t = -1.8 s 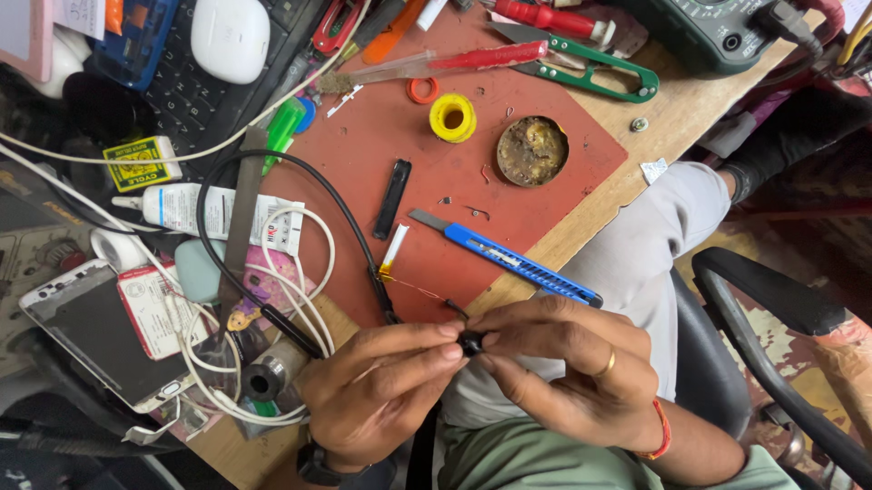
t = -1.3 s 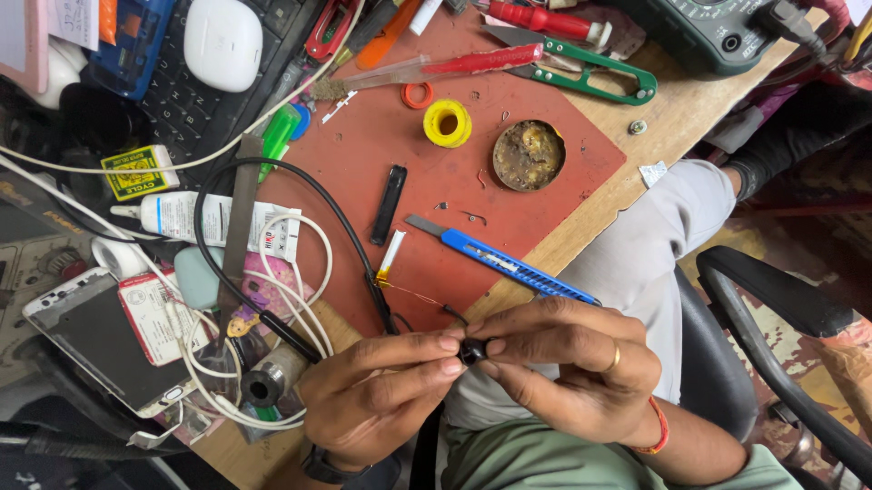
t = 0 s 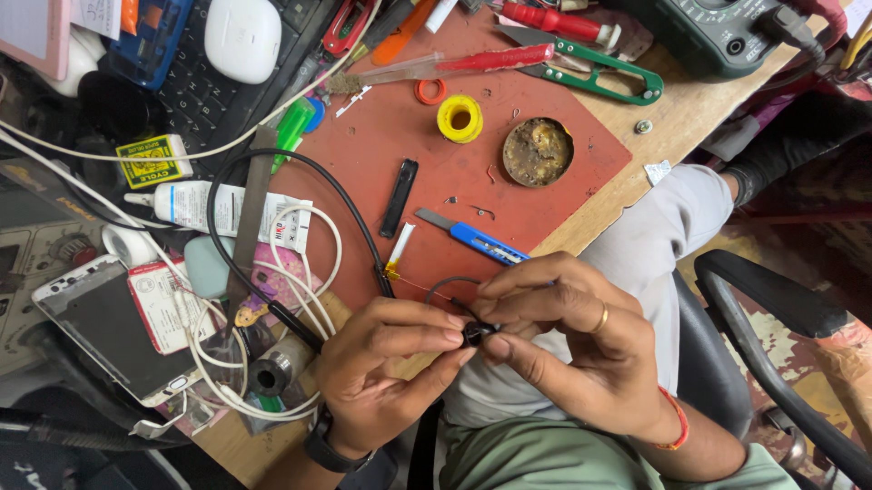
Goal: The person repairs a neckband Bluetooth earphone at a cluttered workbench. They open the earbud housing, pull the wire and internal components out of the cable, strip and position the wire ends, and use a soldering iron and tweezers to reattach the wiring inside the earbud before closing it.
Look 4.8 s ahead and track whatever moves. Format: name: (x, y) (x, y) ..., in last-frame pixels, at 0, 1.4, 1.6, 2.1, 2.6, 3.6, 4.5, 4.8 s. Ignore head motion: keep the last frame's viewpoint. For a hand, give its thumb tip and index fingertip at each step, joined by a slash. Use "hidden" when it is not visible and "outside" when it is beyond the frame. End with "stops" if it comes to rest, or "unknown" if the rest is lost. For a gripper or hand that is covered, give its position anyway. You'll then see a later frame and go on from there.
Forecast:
black earbud on the neckband earphone cable: (476, 332) (444, 368) (460, 450) outside outside (432, 353) (453, 347) (454, 351)
blue utility knife: (501, 252) (501, 258) (487, 219) (459, 195) (433, 174) stops
metal tweezers: hidden hidden (398, 350) (398, 350) (398, 350) (656, 364) (623, 400) (619, 409)
left hand: (466, 350)/(447, 334) (454, 397)/(436, 382) (466, 470)/(450, 477) outside outside (449, 365)/(421, 361) (457, 354)/(450, 353) (456, 358)/(451, 359)
right hand: (495, 343)/(499, 315) (507, 303)/(511, 270) (474, 274)/(473, 242) (256, 298)/(222, 294) (310, 430)/(273, 415) (563, 397)/(598, 386) (523, 392)/(549, 390) (511, 399)/(538, 398)

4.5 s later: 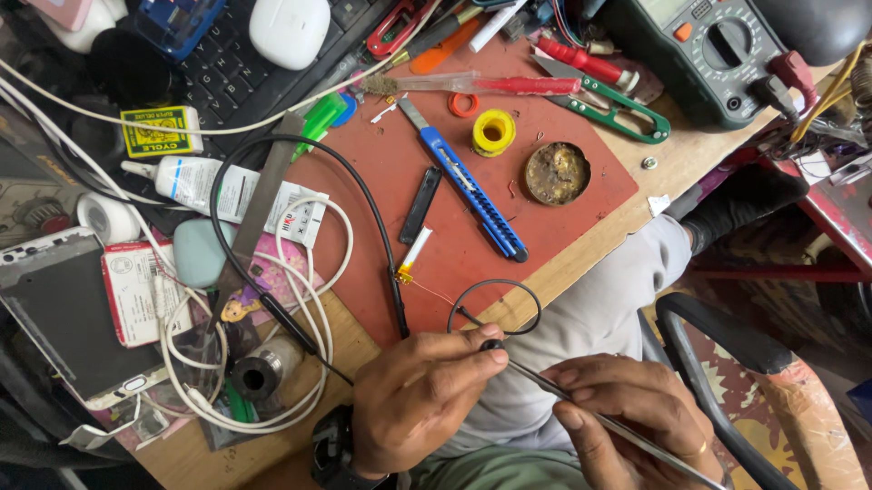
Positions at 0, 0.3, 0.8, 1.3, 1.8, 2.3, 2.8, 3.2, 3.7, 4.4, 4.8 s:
black earbud on the neckband earphone cable: (492, 347) (493, 351) (492, 348) (496, 357) (505, 369) (494, 352) (491, 348) (489, 350) (489, 373) (478, 344) (481, 334)
metal tweezers: (613, 426) (610, 435) (627, 412) (611, 344) (567, 347) hidden hidden hidden hidden (742, 326) (626, 420)
left hand: (489, 357)/(497, 350) (489, 361)/(498, 357) (492, 358)/(494, 353) (498, 370)/(500, 364) (500, 391)/(499, 376) (494, 372)/(497, 360) (487, 361)/(493, 349) (478, 367)/(490, 354) (493, 378)/(491, 360) (486, 351)/(471, 332) (471, 339)/(474, 324)
right hand: (557, 398)/(587, 396) (545, 405)/(579, 403) (569, 394)/(586, 388) (580, 344)/(588, 339) (566, 337)/(563, 334) (565, 379)/(564, 369) (511, 372)/(517, 345) (509, 367)/(514, 351) (548, 295)/(550, 287) (796, 335)/(668, 325) (557, 388)/(578, 381)

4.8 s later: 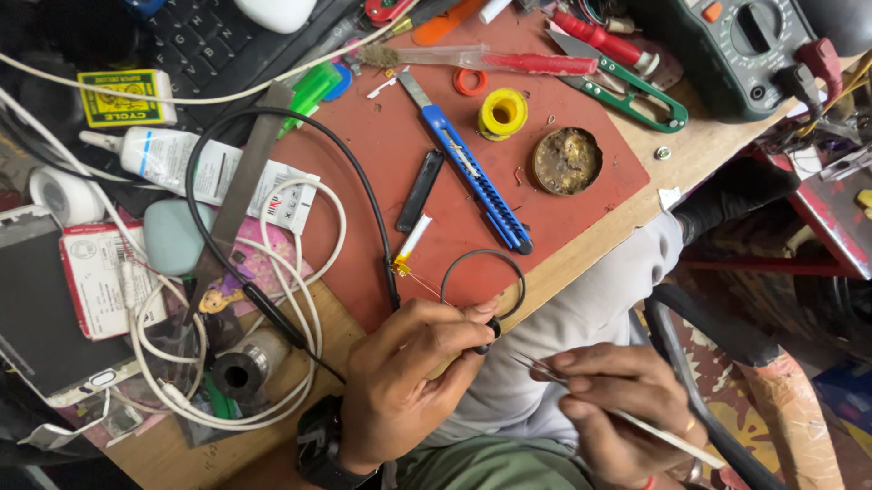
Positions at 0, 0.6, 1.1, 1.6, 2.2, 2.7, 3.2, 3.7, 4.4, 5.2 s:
black earbud on the neckband earphone cable: (488, 333) (492, 330) (489, 330) (490, 332) (484, 342) (501, 358) (514, 368) (516, 368) (518, 369) (556, 355)
metal tweezers: (620, 414) (555, 404) (556, 407) (555, 410) (568, 396) (579, 353) (591, 365) (603, 370) (608, 369) (629, 362)
small black earbud cap: hidden hidden hidden hidden hidden hidden hidden hidden (535, 371) (462, 229)
left hand: (476, 338)/(483, 324) (486, 332)/(482, 320) (482, 333)/(482, 324) (481, 334)/(481, 324) (482, 341)/(476, 334) (486, 356)/(486, 348) (496, 380)/(506, 367) (483, 390)/(517, 378) (488, 371)/(496, 357) (540, 379)/(560, 337)
right hand: (564, 390)/(586, 383) (515, 379)/(543, 375) (516, 374)/(548, 372) (520, 374)/(539, 371) (535, 389)/(549, 377) (533, 347)/(534, 324) (528, 393)/(531, 373) (541, 399)/(540, 378) (540, 388)/(569, 358) (567, 358)/(598, 331)

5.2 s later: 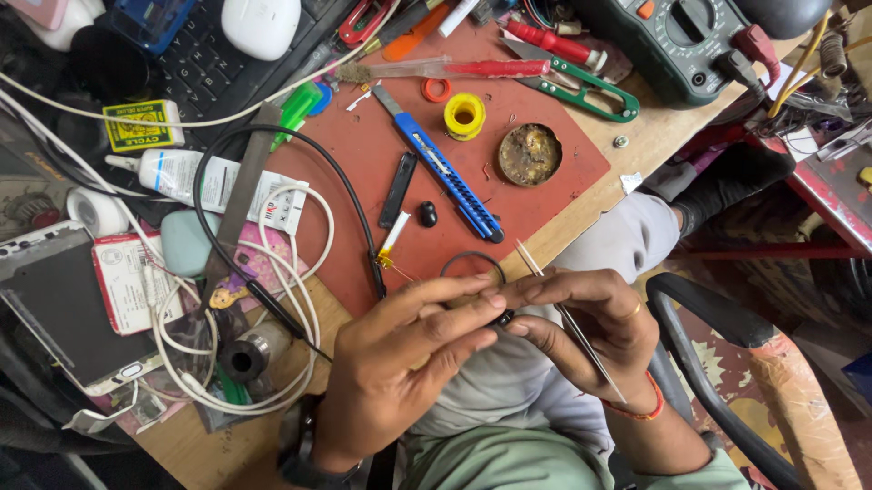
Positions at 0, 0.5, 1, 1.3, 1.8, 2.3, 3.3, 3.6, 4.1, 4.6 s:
black earbud on the neckband earphone cable: (503, 317) (479, 309) (463, 306) (464, 309) (467, 314) (475, 316) (478, 328) (476, 319) hidden hidden
metal tweezers: (571, 321) (556, 315) (565, 353) (552, 353) (559, 359) (545, 360) (561, 337) (561, 337) (557, 346) (556, 426)
left hand: (486, 337)/(498, 297) (466, 329)/(465, 288) (460, 323)/(456, 290) (462, 325)/(459, 289) (468, 327)/(466, 292) (471, 339)/(468, 303) (473, 345)/(474, 303) (469, 334)/(473, 296) (447, 315)/(450, 286) (447, 293)/(468, 269)
right hand: (520, 322)/(542, 295) (496, 316)/(504, 295) (630, 363)/(588, 309) (546, 357)/(590, 305) (528, 359)/(597, 313) (522, 362)/(569, 372) (517, 347)/(499, 319) (520, 354)/(491, 319) (531, 360)/(495, 341) (524, 441)/(485, 422)

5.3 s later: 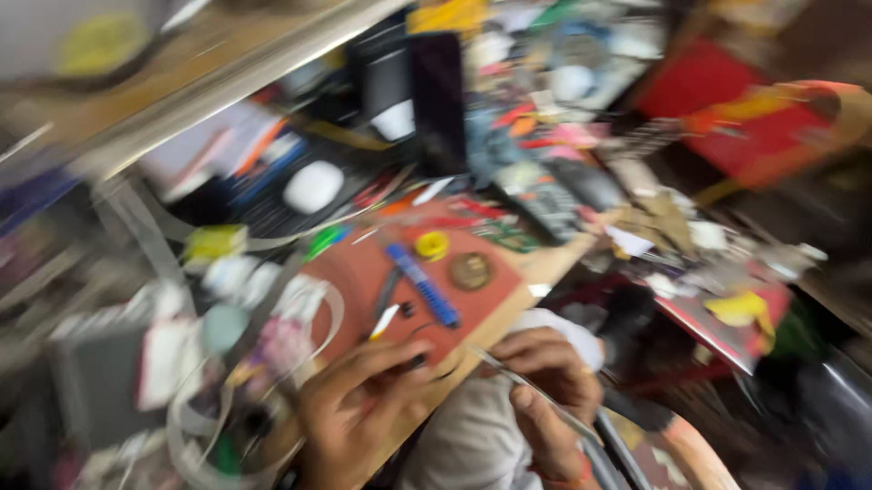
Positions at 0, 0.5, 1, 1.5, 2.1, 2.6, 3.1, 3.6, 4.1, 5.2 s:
black earbud on the neckband earphone cable: (417, 359) (425, 362) (426, 369) (431, 373) (430, 378) (431, 381) (427, 384) (430, 381) (439, 386) (426, 381)
metal tweezers: (538, 395) (516, 374) (512, 374) (511, 379) (491, 362) (514, 396) (496, 370) (466, 371) hidden (488, 381)
left hand: (417, 379)/(414, 350) (422, 380)/(421, 344) (422, 386)/(421, 350) (423, 388)/(426, 353) (421, 390)/(428, 358) (420, 393)/(424, 361) (422, 389)/(429, 364) (422, 390)/(430, 360) (421, 390)/(430, 363) (422, 396)/(416, 365)
right hand: (515, 394)/(516, 365) (477, 381)/(489, 361) (472, 379)/(481, 364) (475, 386)/(482, 373) (484, 375)/(489, 361) (470, 396)/(481, 387) (481, 380)/(479, 368) (473, 380)/(458, 358) (477, 382)/(460, 371) (438, 373)/(449, 359)

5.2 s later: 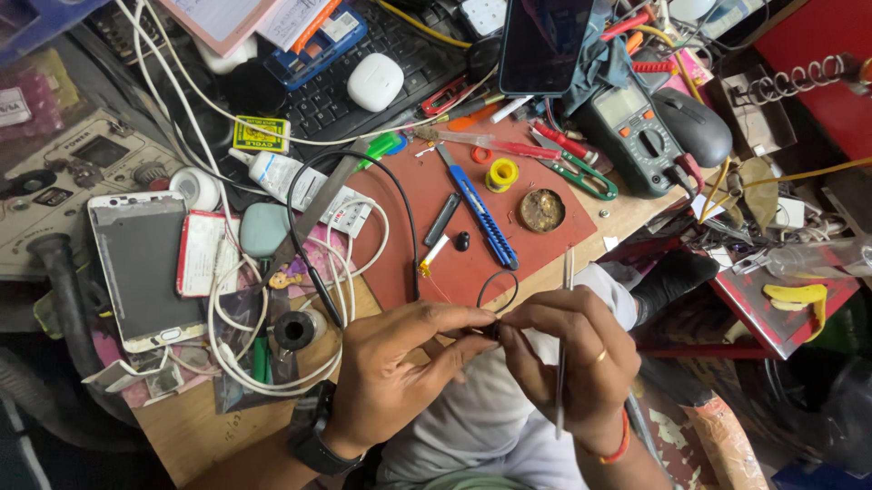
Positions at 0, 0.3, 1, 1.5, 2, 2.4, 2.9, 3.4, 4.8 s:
black earbud on the neckband earphone cable: (492, 329) (487, 294) (626, 489) outside (711, 489) (710, 457) (704, 433) (704, 417) hidden
metal tweezers: (564, 343) (564, 281) (665, 434) (768, 473) (736, 452) (721, 435) (711, 439) (714, 431) (689, 404)
left hand: (484, 344)/(485, 310) (479, 326)/(472, 284) (558, 473)/(573, 456) (509, 401)/(527, 380) (468, 315)/(476, 291) (474, 314)/(477, 301) (473, 311)/(475, 298) (475, 309)/(473, 295) (459, 292)/(463, 278)
right hand: (503, 322)/(523, 311) (512, 274)/(530, 266) outside (716, 482)/outside (727, 488)/(736, 480) (719, 458)/(720, 452) (714, 424)/(729, 421) (720, 409)/(731, 411) (686, 376)/(684, 381)

